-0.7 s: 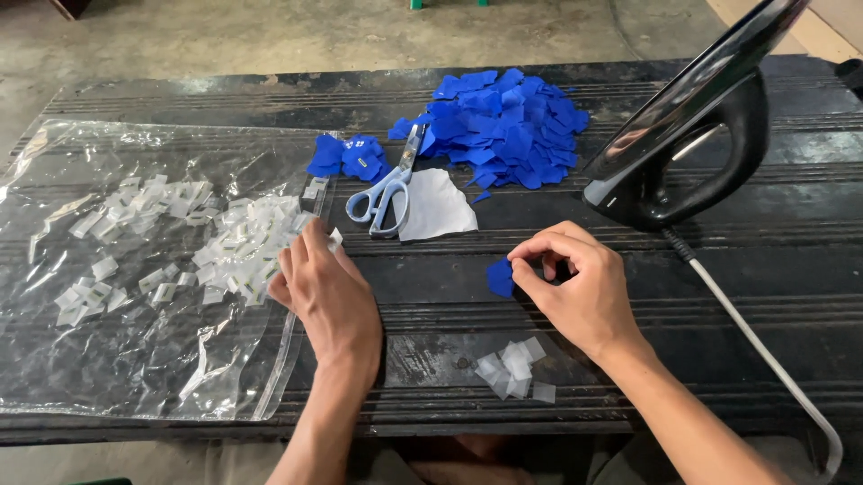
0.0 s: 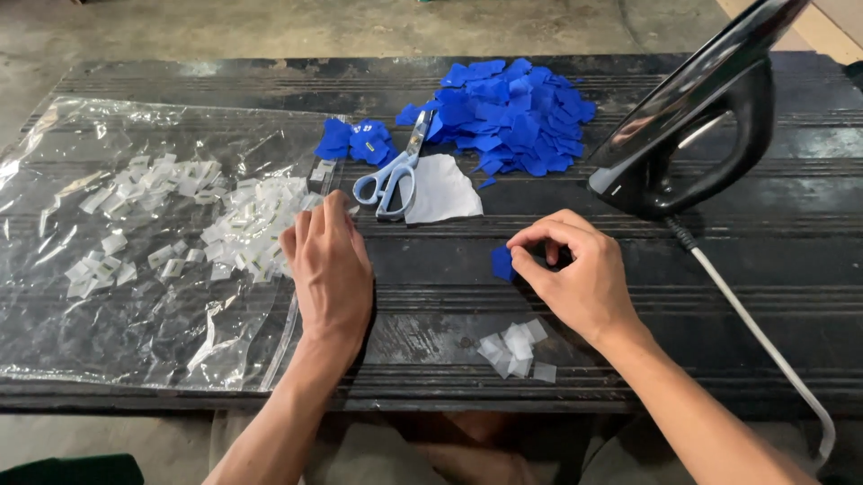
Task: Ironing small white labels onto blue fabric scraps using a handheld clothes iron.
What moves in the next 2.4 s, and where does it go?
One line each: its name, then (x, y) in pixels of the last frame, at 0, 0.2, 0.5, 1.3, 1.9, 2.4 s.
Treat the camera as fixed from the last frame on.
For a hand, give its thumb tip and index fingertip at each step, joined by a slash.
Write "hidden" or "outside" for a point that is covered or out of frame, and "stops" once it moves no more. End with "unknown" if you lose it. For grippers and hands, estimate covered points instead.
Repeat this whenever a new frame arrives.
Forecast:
small white label: (352, 210) (350, 209) (352, 210) (311, 207) (318, 201) (343, 199)
left hand: (346, 229)/(348, 209) (343, 231)/(345, 207) (342, 225)/(345, 207) (319, 221)/(297, 206) (328, 204)/(303, 200) (340, 204)/(342, 198)

